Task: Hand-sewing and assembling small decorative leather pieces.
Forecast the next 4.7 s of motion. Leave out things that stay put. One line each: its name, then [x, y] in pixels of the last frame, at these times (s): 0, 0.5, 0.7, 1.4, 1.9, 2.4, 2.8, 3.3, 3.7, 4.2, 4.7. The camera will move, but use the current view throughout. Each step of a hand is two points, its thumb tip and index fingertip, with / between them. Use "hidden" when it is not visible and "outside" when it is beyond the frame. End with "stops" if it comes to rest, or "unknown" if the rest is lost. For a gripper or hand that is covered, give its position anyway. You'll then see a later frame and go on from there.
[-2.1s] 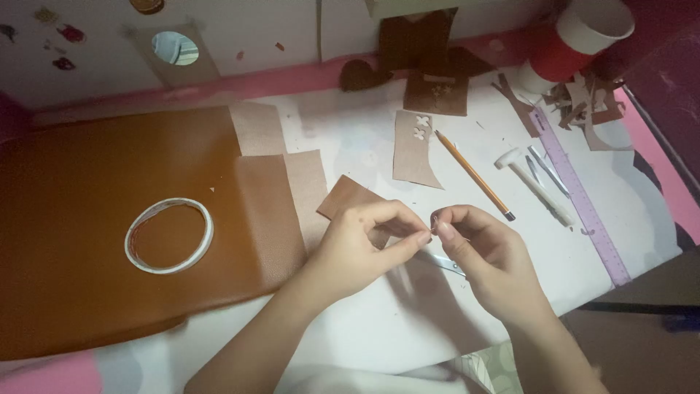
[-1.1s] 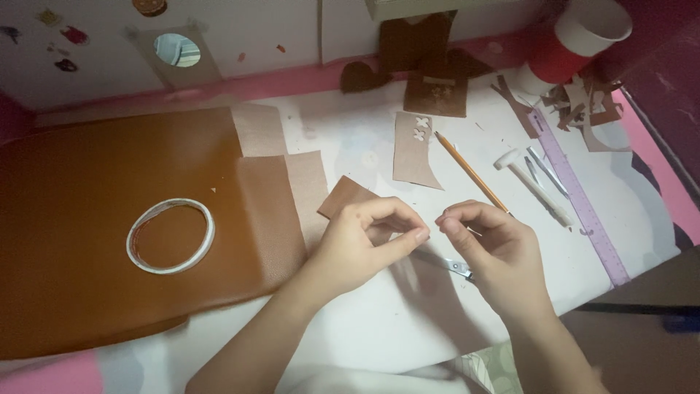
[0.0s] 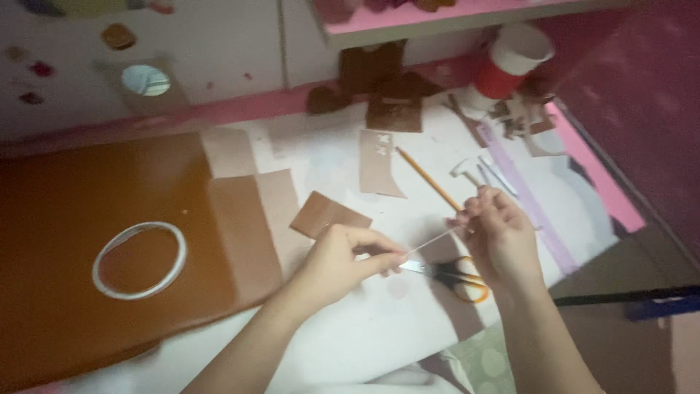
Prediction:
sewing needle: [405, 254] hidden hidden hidden hidden hidden hidden hidden hidden [335, 199] hidden
flat silver metal tool: [498, 176] [498, 176] [498, 176] [498, 176] hidden hidden hidden hidden [500, 158] [500, 164] [496, 144]
left hand: [397, 263]/[401, 256] [390, 251]/[392, 235] [364, 223]/[364, 208] [382, 226]/[378, 210] [372, 222]/[384, 222] [372, 219]/[387, 226] [371, 218]/[386, 224] [371, 214]/[389, 224] [371, 212]/[390, 222] [370, 213]/[388, 222] [375, 215]/[381, 204]
right hand: [487, 190]/[482, 194] [470, 241]/[460, 240] [447, 236]/[440, 236] [433, 209]/[431, 205] [583, 23]/[597, 17] [503, 33]/[529, 9] [545, 42]/[560, 38] [519, 140]/[527, 129] [508, 176]/[515, 175] [503, 177]/[509, 170] [520, 168]/[524, 162]

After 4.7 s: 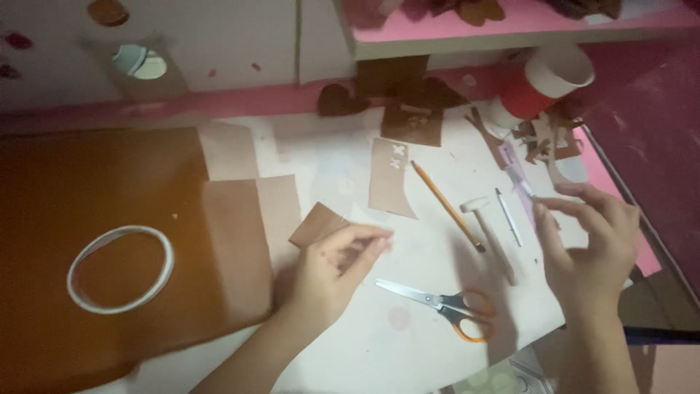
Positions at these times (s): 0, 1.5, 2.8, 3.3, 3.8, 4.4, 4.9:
flat silver metal tool: [523, 186] [459, 247] [534, 213] [529, 210] stops
left hand: [382, 250]/[390, 238] [341, 233]/[357, 236] [346, 231]/[353, 227] [350, 223]/[357, 225] [349, 221]/[354, 223] [348, 225]/[354, 223] [355, 226]/[358, 223]
right hand: [541, 209]/[547, 204] [490, 266]/[489, 256] [528, 215]/[534, 202] [351, 238]/[341, 241] [367, 236]/[373, 238] [351, 278]/[335, 282] [362, 238]/[340, 244]

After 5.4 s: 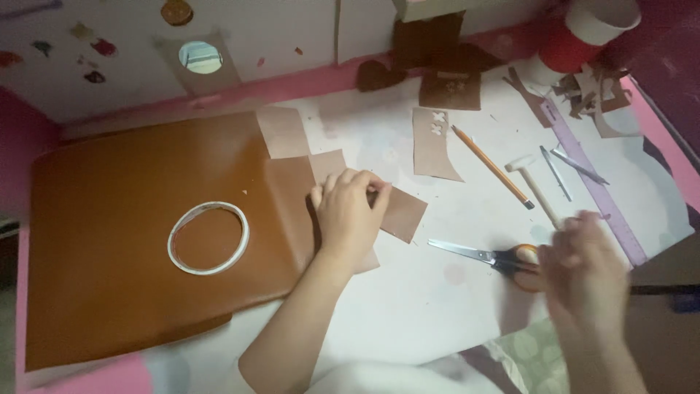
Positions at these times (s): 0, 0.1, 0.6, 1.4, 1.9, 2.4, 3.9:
sewing needle: hidden hidden hidden hidden [411, 194] [424, 178] [407, 150]
left hand: [386, 188]/[381, 194] [390, 197]/[382, 199] [386, 205]/[376, 208] [387, 200]/[384, 201] [406, 206]/[411, 198] [421, 191]/[418, 188] [409, 157]/[412, 159]
right hand: [591, 217]/[575, 213] [626, 207]/[606, 206] [526, 157]/[524, 157] [460, 259]/[462, 258] [458, 270]/[466, 268] [472, 218]/[471, 217] [418, 169]/[413, 166]

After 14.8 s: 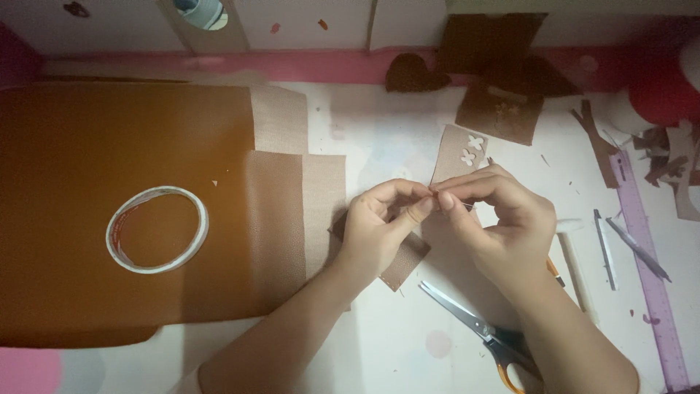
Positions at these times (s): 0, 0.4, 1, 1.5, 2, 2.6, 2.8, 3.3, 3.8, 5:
left hand: [432, 202]/[430, 199] [433, 202]/[431, 197] [435, 203]/[432, 201] [436, 204]/[433, 201] [439, 204]/[435, 200] [436, 201]/[431, 198] [436, 201]/[432, 200] [439, 204]/[433, 201] [435, 197]/[436, 199] [456, 251]/[460, 251]
right hand: [442, 195]/[444, 196] [441, 192]/[445, 195] [440, 193]/[445, 197] [445, 192]/[447, 193] [443, 193]/[444, 194] [436, 191]/[439, 187] [437, 192]/[439, 188] [437, 196]/[440, 188] [439, 193]/[442, 188] [460, 254]/[463, 253]

